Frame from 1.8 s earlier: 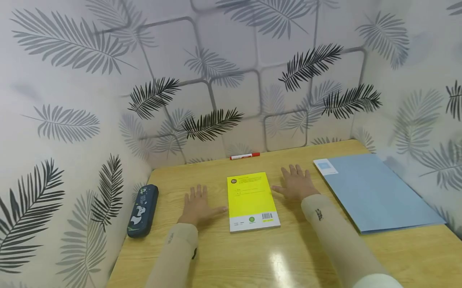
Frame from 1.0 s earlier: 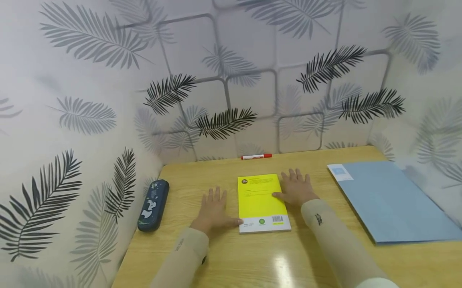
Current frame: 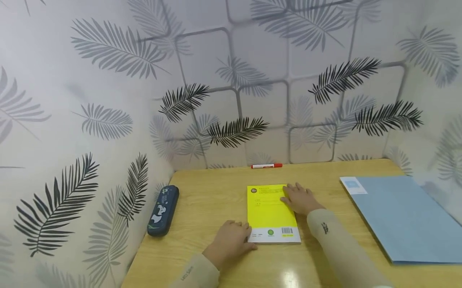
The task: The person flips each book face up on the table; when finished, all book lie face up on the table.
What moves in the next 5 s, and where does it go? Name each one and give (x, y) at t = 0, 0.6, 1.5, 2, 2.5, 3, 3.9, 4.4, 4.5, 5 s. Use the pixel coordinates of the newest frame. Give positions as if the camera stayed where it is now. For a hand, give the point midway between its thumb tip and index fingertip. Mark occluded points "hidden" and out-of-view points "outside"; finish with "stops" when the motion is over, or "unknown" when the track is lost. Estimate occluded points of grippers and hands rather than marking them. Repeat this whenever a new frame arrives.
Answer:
yellow and white book: (272, 213) (272, 213) (272, 212) (270, 212) (269, 210) (268, 204) (265, 198) (265, 195) (265, 196) (267, 189)
left hand: (251, 236) (251, 234) (251, 233) (252, 234) (256, 234) (257, 222) (251, 222) (255, 213) stops
right hand: (279, 189) (277, 186) (277, 180) (278, 178) (281, 178) (285, 178) (281, 170) (282, 169) (282, 169) (282, 162)

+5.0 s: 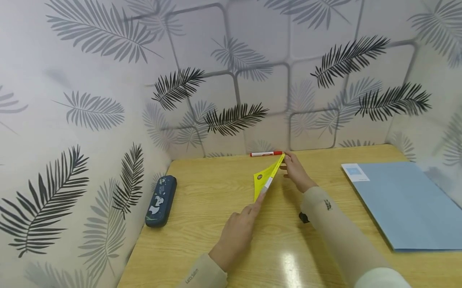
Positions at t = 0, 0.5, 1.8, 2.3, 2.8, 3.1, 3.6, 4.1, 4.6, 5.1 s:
yellow and white book: (266, 179) (269, 175) (270, 180) (264, 182) (264, 184) (264, 185) (264, 187) (265, 189) (265, 192) (266, 195)
left hand: (255, 203) (256, 203) (252, 195) (246, 195) (244, 194) (244, 194) (243, 196) (243, 197) (243, 200) (245, 203)
right hand: (282, 152) (280, 150) (281, 150) (279, 152) (280, 154) (281, 155) (281, 160) (281, 163) (282, 166) (282, 170)

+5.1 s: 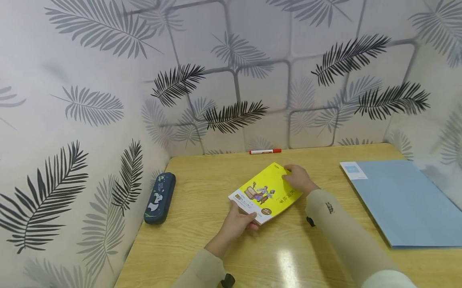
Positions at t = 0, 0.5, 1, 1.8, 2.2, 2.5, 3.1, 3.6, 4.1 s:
yellow and white book: (266, 193) (266, 197) (265, 198) (266, 199) (267, 199) (266, 199) (267, 199) (267, 198) (272, 200)
left hand: (244, 201) (244, 205) (242, 207) (241, 206) (234, 194) (237, 195) (240, 198) (250, 209) (255, 211)
right hand: (281, 168) (281, 172) (281, 173) (284, 171) (297, 180) (298, 187) (294, 184) (281, 188) (280, 188)

